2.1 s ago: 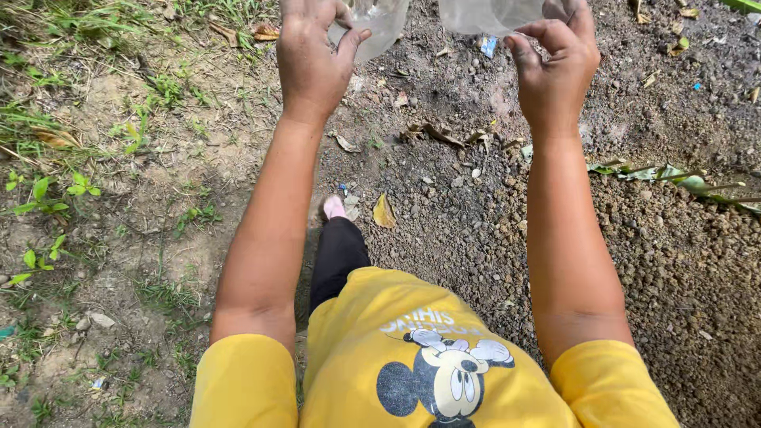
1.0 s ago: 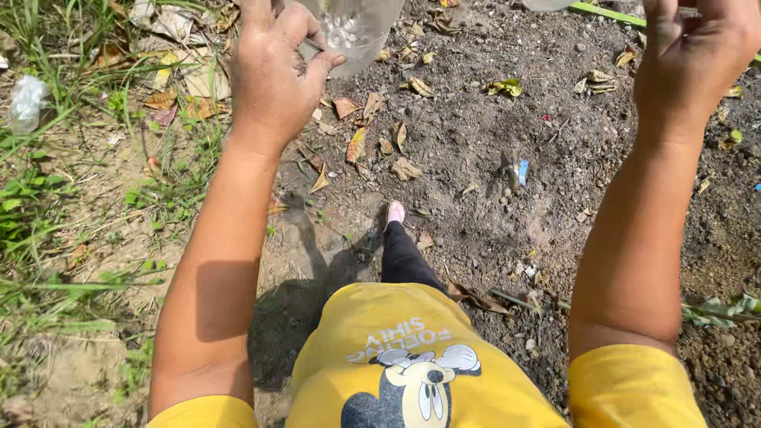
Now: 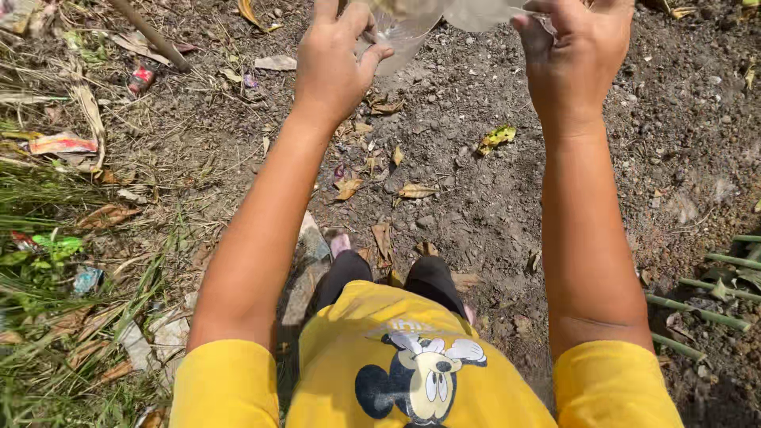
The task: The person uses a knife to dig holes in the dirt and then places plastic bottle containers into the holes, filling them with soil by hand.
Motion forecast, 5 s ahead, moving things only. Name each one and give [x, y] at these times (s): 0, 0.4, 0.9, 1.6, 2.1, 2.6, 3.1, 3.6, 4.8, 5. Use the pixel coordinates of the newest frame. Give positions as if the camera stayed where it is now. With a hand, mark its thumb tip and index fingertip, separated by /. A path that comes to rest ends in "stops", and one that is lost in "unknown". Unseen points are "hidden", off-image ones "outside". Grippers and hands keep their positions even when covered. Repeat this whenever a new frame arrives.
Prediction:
cut clear plastic bottle: [402, 26] outside outside [422, 66] [405, 106] [421, 110] [450, 114] [451, 116] [444, 111] [444, 111]
cut clear plastic bottle: [493, 12] [585, 47] [526, 103] [429, 113] [463, 118] [479, 149] [408, 147] [404, 154] [419, 159] [428, 158]
left hand: [391, 50]/[367, 30] outside [443, 31]/[443, 14] [407, 80]/[410, 71] [404, 107]/[404, 108] [441, 122]/[441, 124] [453, 122]/[466, 99] [439, 130]/[451, 102] [446, 150]/[444, 141] [458, 150]/[461, 149]
right hand: [520, 22]/[546, 15] [596, 75]/[593, 75] [523, 119]/[526, 125] [444, 119]/[445, 121] [480, 125]/[480, 126] [490, 150]/[493, 153] [416, 151]/[419, 154] [420, 155]/[422, 159] [434, 157]/[439, 161] [442, 158]/[447, 161]

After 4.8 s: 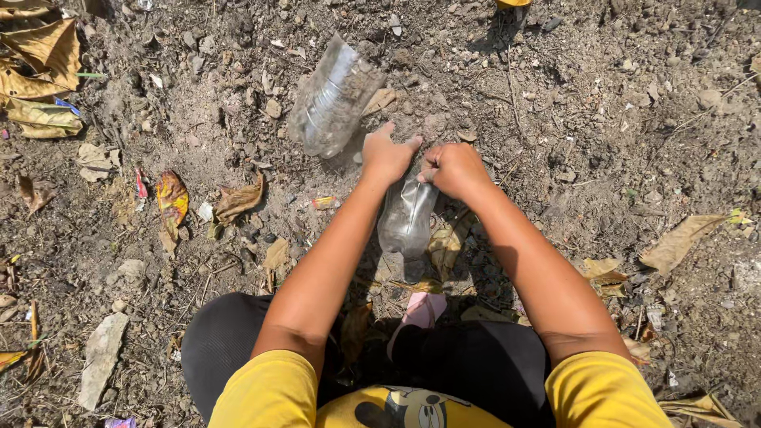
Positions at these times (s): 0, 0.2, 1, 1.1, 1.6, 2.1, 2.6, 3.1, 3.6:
cut clear plastic bottle: [408, 214] [419, 200] [398, 212] [404, 202] [485, 120] [595, 232] [563, 216] [587, 138] [633, 77]
left hand: [418, 144]/[389, 129] [439, 125]/[433, 110] [440, 118]/[434, 116] [442, 121]/[432, 127] [381, 44]/[391, 26] [486, 68]/[499, 54] [568, 125]/[568, 105] [661, 64]/[641, 75] [479, 64]/[485, 52]
right hand: [420, 180]/[434, 172] [436, 171]/[447, 161] [411, 177]/[419, 173] [419, 173]/[430, 164] [481, 154]/[494, 155] [608, 242]/[613, 232] [555, 167]/[558, 168] [612, 121]/[617, 117] [653, 95]/[672, 89]

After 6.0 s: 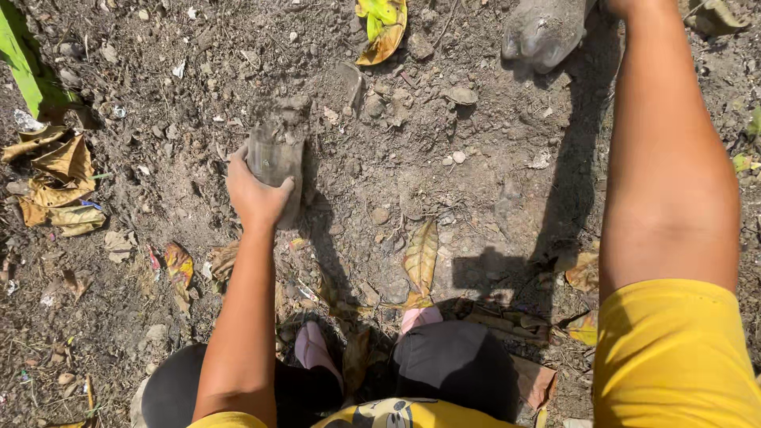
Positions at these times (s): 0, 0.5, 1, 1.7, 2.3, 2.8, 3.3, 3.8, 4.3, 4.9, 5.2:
cut clear plastic bottle: [277, 164] [326, 110] [486, 136] [473, 144] [442, 135] [374, 183] [371, 190] [376, 188] [370, 196] [364, 196] [352, 193]
left hand: [290, 180]/[246, 150] [352, 150]/[288, 98] [485, 176]/[458, 109] [421, 187]/[419, 158] [417, 125]/[418, 111] [375, 155]/[369, 158] [384, 141]/[377, 143] [379, 143]/[373, 143] [378, 143]/[366, 148] [365, 150]/[360, 151] [349, 144]/[342, 144]

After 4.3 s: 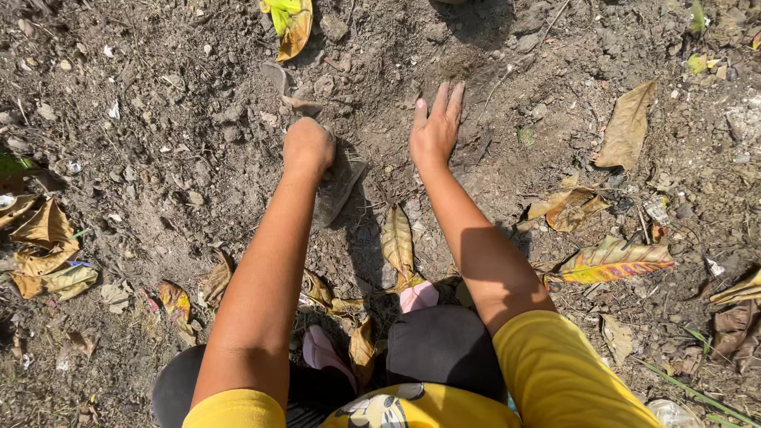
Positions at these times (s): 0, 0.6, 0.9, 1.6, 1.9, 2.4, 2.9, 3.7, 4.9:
cut clear plastic bottle: [335, 184] [331, 186] [318, 186] [324, 192] [301, 157] [319, 146] [378, 103] outside hidden
cut clear plastic bottle: outside outside outside outside outside outside [615, 75] outside hidden
left hand: [326, 130]/[316, 137] [317, 140]/[314, 142] [300, 137]/[294, 140] [304, 147]/[301, 143] [284, 152]/[275, 112] [292, 161]/[272, 134] [327, 97]/[268, 57] outside unknown
right hand: [420, 104]/[445, 85] [349, 127]/[343, 122] [376, 11]/outside [340, 110]/[338, 106] [304, 135]/[295, 111] [509, 7]/[492, 11] [718, 26]/[712, 33] outside unknown

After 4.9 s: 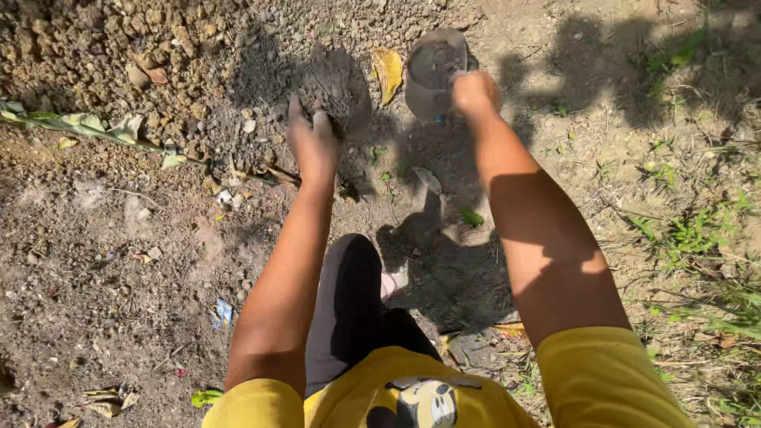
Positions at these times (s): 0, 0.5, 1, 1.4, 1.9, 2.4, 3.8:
cut clear plastic bottle: [335, 93] outside outside outside outside outside hidden
cut clear plastic bottle: [436, 75] outside outside outside outside outside outside
left hand: [317, 118]/[290, 89] outside outside outside outside outside unknown
right hand: [455, 81]/[460, 90] outside outside outside outside outside outside

